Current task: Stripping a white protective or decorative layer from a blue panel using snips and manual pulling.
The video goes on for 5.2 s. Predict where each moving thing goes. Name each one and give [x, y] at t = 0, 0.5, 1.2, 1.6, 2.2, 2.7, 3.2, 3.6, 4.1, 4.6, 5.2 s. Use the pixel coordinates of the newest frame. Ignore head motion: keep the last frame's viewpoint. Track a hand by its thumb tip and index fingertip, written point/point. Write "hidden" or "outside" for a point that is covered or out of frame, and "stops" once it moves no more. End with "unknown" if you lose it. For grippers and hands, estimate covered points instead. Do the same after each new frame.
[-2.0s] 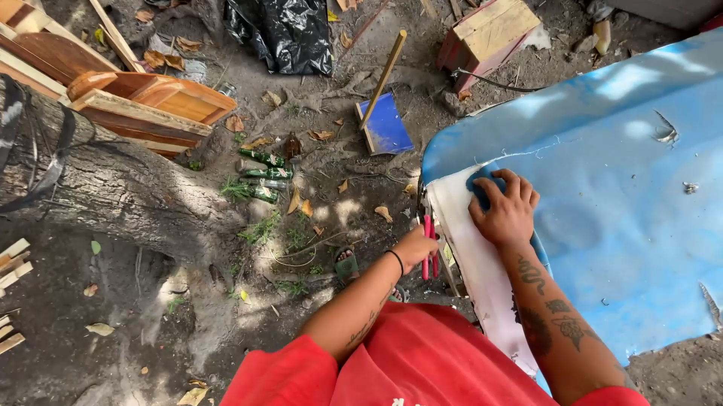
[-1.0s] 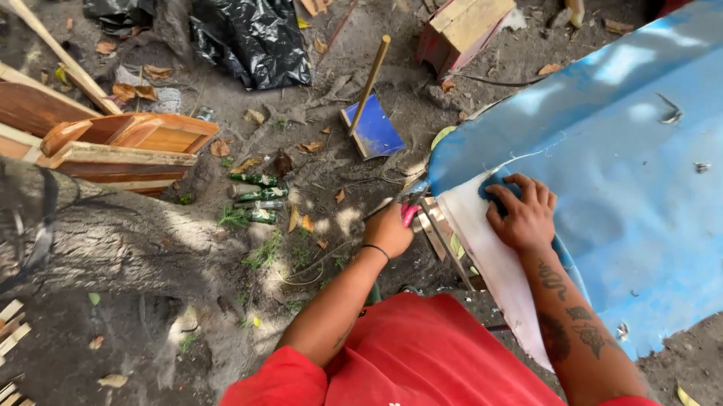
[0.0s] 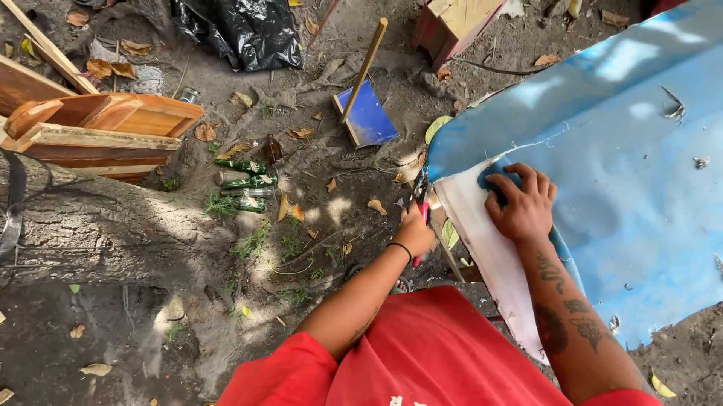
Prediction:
pink-handled snips: [423, 214] [416, 195] [420, 198] [416, 205] [411, 204] [423, 203] [406, 192] [390, 234] [421, 220] [423, 199] [300, 151]
large blue sheet with white underside: [593, 186] [592, 188] [593, 192] [592, 185] [595, 183] [605, 178] [624, 168] [614, 181] [597, 176] [605, 174] [597, 166]
left hand: [428, 235]/[420, 206] [417, 217]/[413, 198] [425, 213]/[417, 204] [427, 219]/[422, 208] [415, 221]/[409, 206] [423, 213]/[410, 194] [410, 210]/[401, 198] [395, 220]/[398, 225] [428, 246]/[417, 225] [427, 218]/[416, 203] [317, 162]/[301, 149]
right hand: [492, 194]/[492, 180] [492, 195]/[492, 179] [494, 196]/[494, 181] [494, 196]/[493, 182] [495, 192]/[493, 180] [496, 195]/[493, 182] [498, 198]/[495, 188] [452, 204]/[442, 176] [438, 150]/[445, 151] [440, 157]/[447, 159] [462, 154]/[462, 156]

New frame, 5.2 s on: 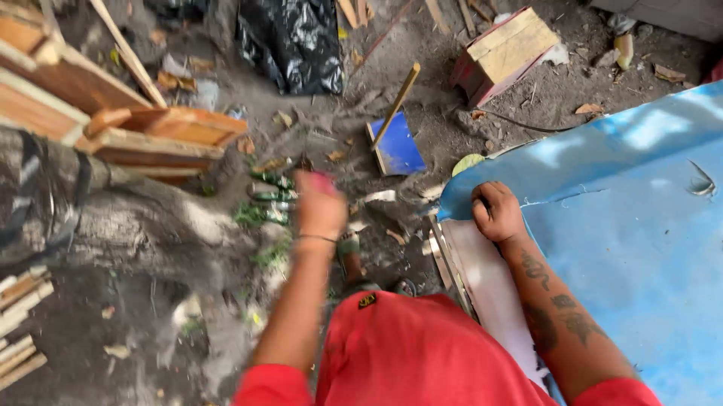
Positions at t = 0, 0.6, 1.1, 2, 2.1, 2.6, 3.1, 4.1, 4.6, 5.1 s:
pink-handled snips: [317, 182] [408, 260] [426, 237] [422, 230] [423, 231] [420, 232] [419, 233] [414, 211] [385, 214] [414, 224]
large blue sheet with white underside: [610, 231] [600, 238] [623, 240] [632, 236] [644, 219] [678, 214] [662, 220] [625, 227] [603, 229] [612, 219]
left hand: [332, 193]/[319, 180] [418, 273]/[419, 262] [431, 254]/[427, 239] [425, 250]/[429, 238] [424, 249]/[429, 234] [422, 248]/[426, 236] [426, 242]/[430, 232] [410, 217]/[407, 216] [389, 229]/[388, 229] [414, 242]/[414, 233]
right hand: [474, 201]/[473, 203] [452, 187]/[465, 193] [450, 187]/[461, 193] [456, 185]/[462, 190] [455, 186]/[462, 188] [455, 185]/[460, 187] [455, 185]/[460, 188] [458, 188]/[461, 190] [468, 175]/[472, 175] [460, 186]/[463, 184]

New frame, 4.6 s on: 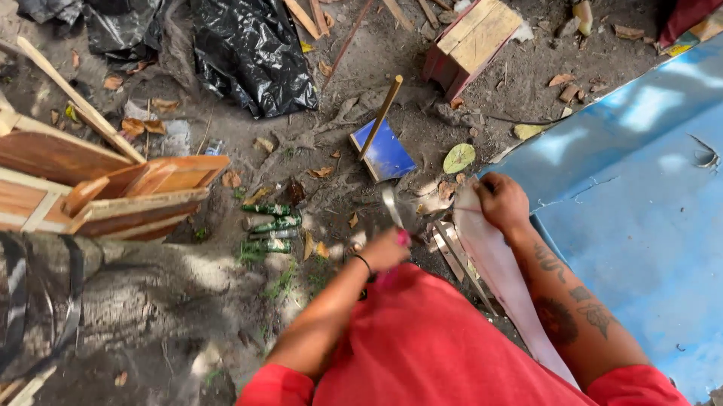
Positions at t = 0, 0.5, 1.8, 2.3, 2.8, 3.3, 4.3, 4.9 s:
pink-handled snips: [400, 240] [430, 243] [424, 218] [435, 233] [426, 228] [375, 170] [431, 234] [426, 229]
large blue sheet with white underside: [621, 220] [632, 210] [631, 225] [634, 218] [650, 222] [646, 217] [663, 216] [673, 228]
left hand: [408, 256]/[406, 255] [435, 263]/[431, 252] [420, 222]/[417, 213] [441, 249]/[440, 242] [431, 246]/[429, 238] [391, 159]/[388, 161] [425, 251]/[436, 242] [429, 241]/[431, 233]
right hand: [476, 186]/[479, 185] [472, 201]/[475, 199] [479, 208]/[481, 210] [485, 207]/[484, 212] [488, 209]/[489, 212] [504, 200]/[506, 202] stops

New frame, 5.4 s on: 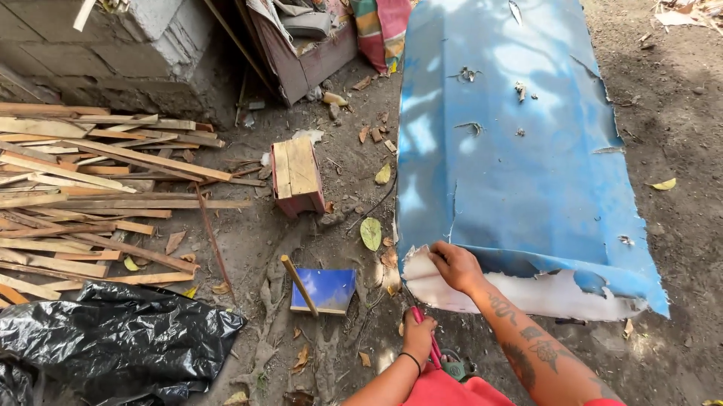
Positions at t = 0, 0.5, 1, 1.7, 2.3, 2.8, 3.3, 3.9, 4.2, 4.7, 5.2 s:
pink-handled snips: [420, 321] [420, 321] [417, 317] [394, 311] [411, 325] [411, 319] [405, 317] [410, 327] [408, 315] [406, 310] [401, 315]
large blue sheet with white underside: [514, 152] [527, 150] [533, 145] [535, 149] [536, 147] [534, 147] [536, 159] stops
left hand: [431, 319]/[426, 316] [433, 319]/[428, 318] [428, 317]/[428, 320] [397, 324]/[391, 319] [423, 333]/[420, 321] [420, 328]/[418, 313] [420, 320]/[414, 318] [424, 340]/[416, 322] [419, 333]/[416, 321] [415, 320]/[406, 313] [410, 331]/[402, 321]

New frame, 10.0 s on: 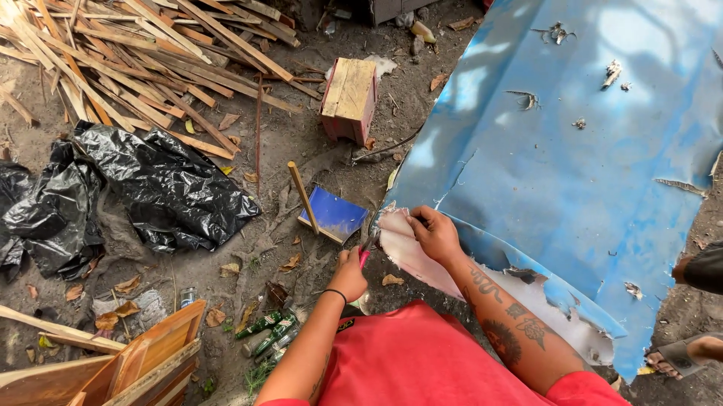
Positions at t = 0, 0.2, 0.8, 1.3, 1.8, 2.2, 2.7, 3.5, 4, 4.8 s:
pink-handled snips: [363, 257] [364, 254] [362, 249] [361, 265] [240, 180] [281, 283] [284, 284] [337, 263] [370, 249] [317, 225]
large blue sheet with white underside: [568, 158] [569, 157] [565, 158] [551, 169] [551, 169] [551, 169] [551, 169] [551, 169] [545, 165] [554, 171]
left hand: [359, 281]/[357, 250] [360, 276]/[358, 249] [358, 265]/[359, 255] [367, 273]/[378, 260] [250, 192]/[252, 175] [286, 280]/[292, 275] [291, 275]/[290, 278] [363, 283]/[368, 281] [372, 272]/[376, 253] [317, 246]/[323, 238]
right hand: [410, 218]/[411, 219] [410, 219]/[409, 219] [411, 217]/[412, 217] [403, 229]/[415, 216] [379, 250]/[386, 228] [357, 267]/[361, 251] [345, 251]/[352, 240] [323, 232]/[330, 217] [383, 239]/[385, 225] [414, 208]/[416, 197]

